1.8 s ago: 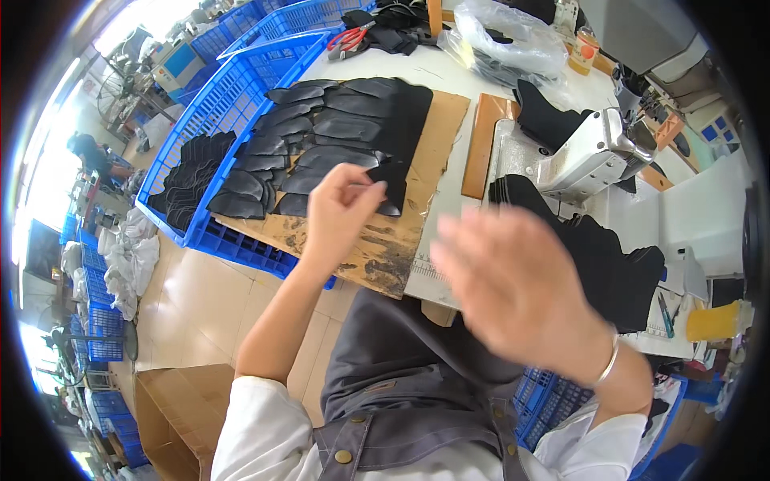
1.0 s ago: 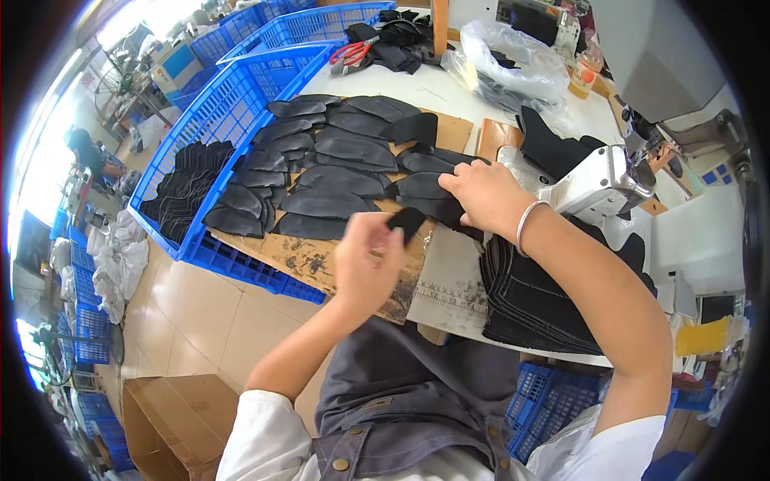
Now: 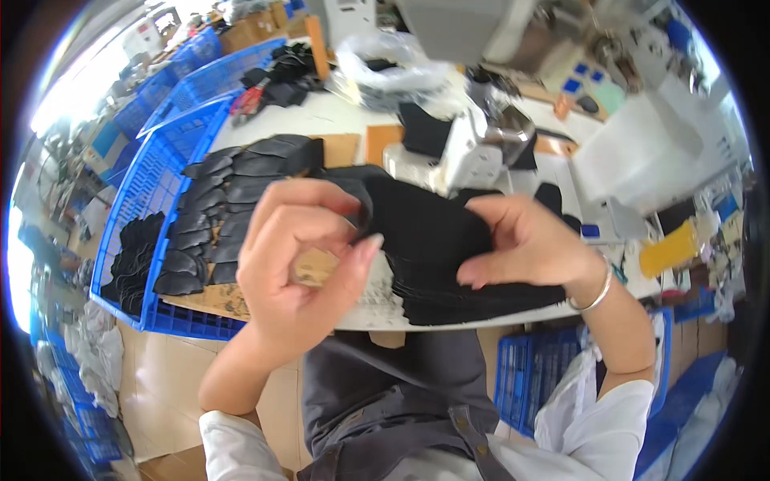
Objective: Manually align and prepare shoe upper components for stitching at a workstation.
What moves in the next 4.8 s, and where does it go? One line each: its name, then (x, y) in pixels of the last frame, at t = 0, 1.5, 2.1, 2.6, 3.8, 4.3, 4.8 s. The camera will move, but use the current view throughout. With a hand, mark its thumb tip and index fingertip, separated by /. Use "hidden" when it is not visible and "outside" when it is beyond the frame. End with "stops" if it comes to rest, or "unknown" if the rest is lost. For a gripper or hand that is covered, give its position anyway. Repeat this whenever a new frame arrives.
small black curved reinforcement piece: (421, 219) (516, 267) (513, 272) (511, 274) (532, 272) (523, 274) (528, 278)
left hand: (368, 244)/(347, 232) (487, 295)/(440, 277) (490, 290)/(436, 266) (486, 291)/(437, 267) (473, 337)/(500, 268) (472, 336)/(515, 292) (479, 337)/(516, 271)
right hand: (458, 276)/(447, 250) (549, 289)/(548, 271) (532, 293)/(553, 272) (528, 297)/(548, 274) (522, 297)/(554, 272) (546, 278)/(567, 276) (543, 302)/(540, 256)

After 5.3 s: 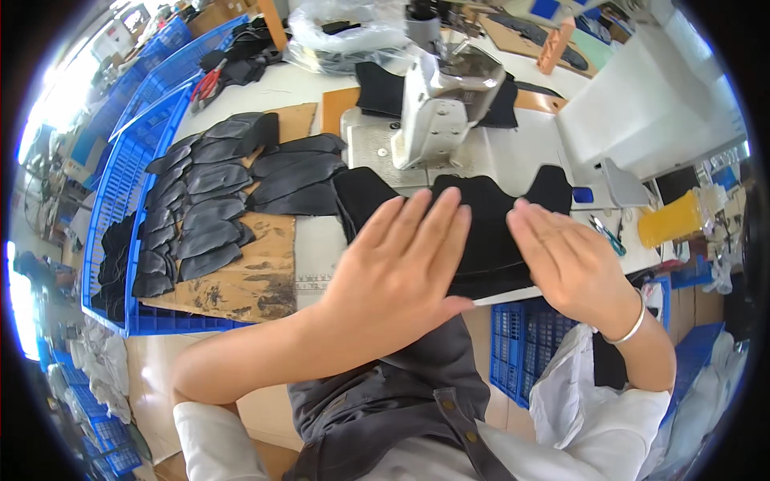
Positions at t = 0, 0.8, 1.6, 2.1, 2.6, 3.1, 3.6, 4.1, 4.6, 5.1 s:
small black curved reinforcement piece: (295, 182) (295, 182) (319, 160) (327, 165) (319, 164) (309, 166) (308, 164) (309, 172) (312, 170) (298, 159)
black fabric shoe upper: (481, 231) (399, 91) (375, 89) stops
left hand: (445, 292)/(448, 220) (389, 109)/(386, 69) (332, 171)/(326, 164) (341, 175)/(333, 159) (332, 174)/(327, 158) (319, 171)/(316, 165) (310, 160)/(311, 158) (317, 166)/(309, 174) (320, 166)/(312, 177) (291, 159)/(291, 168)
right hand: (530, 259)/(516, 220) (508, 288)/(488, 236) (358, 158)/(354, 157) (343, 149)/(340, 144) (348, 147)/(346, 145) (340, 153)/(341, 152) (324, 174)/(332, 159) (327, 155)/(325, 154) (331, 152)/(331, 148) (335, 154)/(342, 152)

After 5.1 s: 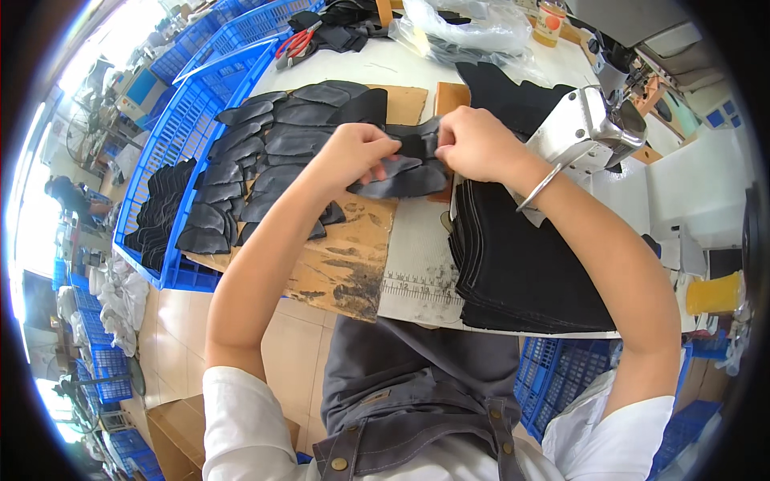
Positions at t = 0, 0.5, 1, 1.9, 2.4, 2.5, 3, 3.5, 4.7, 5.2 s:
small black curved reinforcement piece: (409, 147) (284, 146) (337, 184) (562, 279) (549, 296) (549, 295) (550, 295) (549, 294) (537, 289) (568, 296)
small black curved reinforcement piece: hidden (410, 144) (397, 117) (413, 144) stops
small black curved reinforcement piece: (403, 182) (410, 178) (422, 150) (419, 181) stops
left hand: (396, 144)/(393, 153) (227, 142)/(231, 149) (245, 151)/(256, 167) (514, 270)/(501, 270) (507, 294)/(488, 288) (505, 294)/(489, 288) (500, 298)/(490, 290) (509, 294)/(494, 286) (487, 301)/(477, 284) (538, 345)/(564, 277)
right hand: (444, 151)/(450, 150) (468, 154)/(471, 154) (442, 107)/(449, 98) (599, 309)/(600, 279) (583, 319)/(599, 294) (582, 319)/(599, 294) (582, 321)/(600, 295) (573, 325)/(601, 290) (573, 322)/(601, 286) (598, 311)/(613, 303)

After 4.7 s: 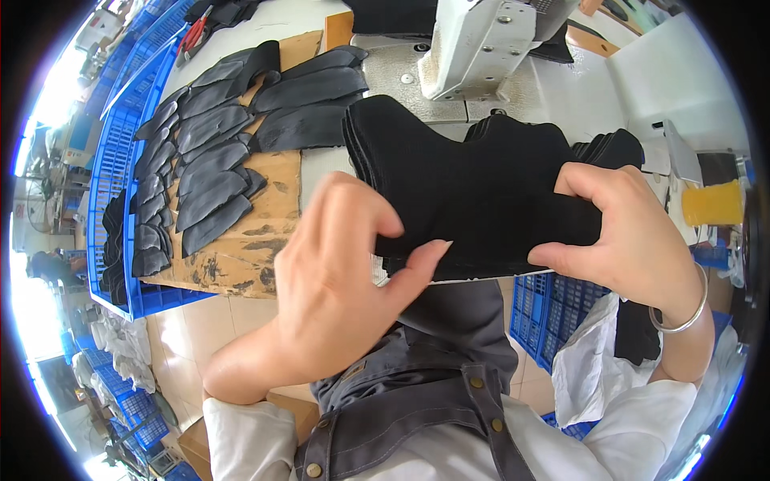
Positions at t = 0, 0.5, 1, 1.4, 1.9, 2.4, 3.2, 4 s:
small black curved reinforcement piece: (487, 222) (534, 224) (540, 225) (541, 217) (509, 211) hidden hidden hidden
small black curved reinforcement piece: (308, 89) (308, 89) (308, 89) (308, 89) (308, 89) (358, 86) (305, 78) (254, 100)
black fabric shoe upper: (493, 178) (493, 178) (493, 178) (493, 178) (493, 178) (654, 96) (407, 5) (407, 5)
left hand: (419, 250)/(390, 235) (507, 291)/(519, 200) (489, 282)/(534, 228) (488, 281)/(528, 227) (398, 223)/(393, 174) (366, 104)/(353, 77) (304, 78)/(295, 85) (247, 105)/(236, 101)
right hand: (545, 258)/(576, 205) (577, 240)/(597, 226) (587, 241)/(616, 235) (591, 251)/(608, 203) (579, 259)/(580, 185) (714, 164)/(707, 122) (531, 102)/(523, 87) (318, 62)/(337, 60)

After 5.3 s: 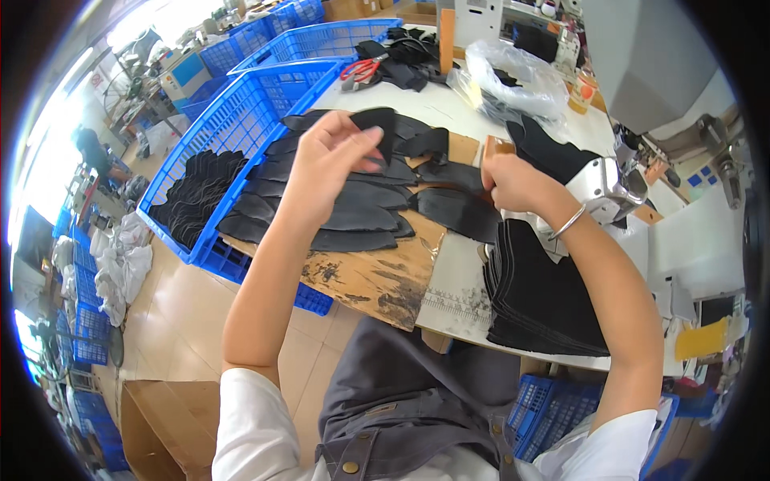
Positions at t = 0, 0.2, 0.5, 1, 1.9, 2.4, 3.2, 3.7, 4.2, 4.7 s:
small black curved reinforcement piece: (377, 130) (475, 191) (540, 230) (585, 325) (575, 316) (576, 317) (568, 315) (565, 316) (580, 318) (579, 326)
left hand: (373, 131)/(366, 135) (466, 179)/(456, 174) (532, 231)/(528, 197) (569, 350)/(570, 314) (556, 325)/(534, 298) (558, 325)/(537, 298) (537, 316)/(517, 295) (537, 318)/(517, 298) (526, 379)/(563, 330) (523, 360)/(561, 336)
right hand: (497, 186)/(492, 190) (505, 166)/(505, 161) (570, 254)/(546, 239) (596, 342)/(596, 325) (578, 336)/(587, 308) (577, 336)/(587, 307) (578, 347)/(590, 309) (577, 347)/(591, 309) (578, 338)/(605, 314) (603, 335)/(614, 341)

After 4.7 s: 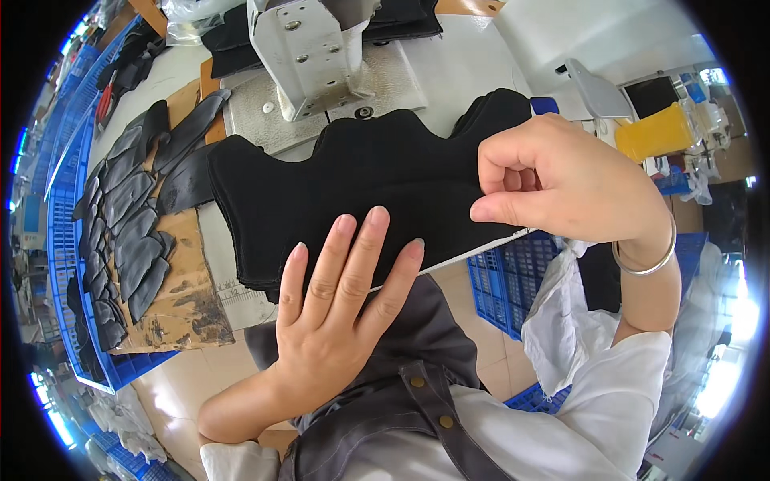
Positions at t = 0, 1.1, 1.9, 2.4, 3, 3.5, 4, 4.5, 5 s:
small black curved reinforcement piece: (427, 216) (385, 228) hidden hidden hidden hidden hidden hidden hidden
small black curved reinforcement piece: (186, 184) (186, 184) (186, 184) (186, 184) (206, 152) (162, 159) (142, 171) (71, 202) hidden
black fabric shoe upper: (379, 186) (379, 186) (76, 71) (252, 24) (229, 31) stops
small black curved reinforcement piece: hidden hidden hidden hidden hidden hidden (167, 196) (209, 163) hidden
left hand: (381, 296)/(405, 246) (352, 298)/(295, 218) (58, 159)/(60, 121) (233, 61)/(228, 45) (224, 169)/(219, 159) (182, 145)/(189, 146) (163, 136)/(170, 149) (57, 211)/(66, 209) (57, 239)/(54, 210)
right hand: (478, 213)/(510, 208) (478, 242)/(455, 159) (521, 193)/(508, 133) (519, 211)/(499, 179) (284, 136)/(254, 122) (198, 127)/(178, 110) (171, 121)/(147, 111) (241, 130)/(228, 130) (166, 200)/(132, 167)

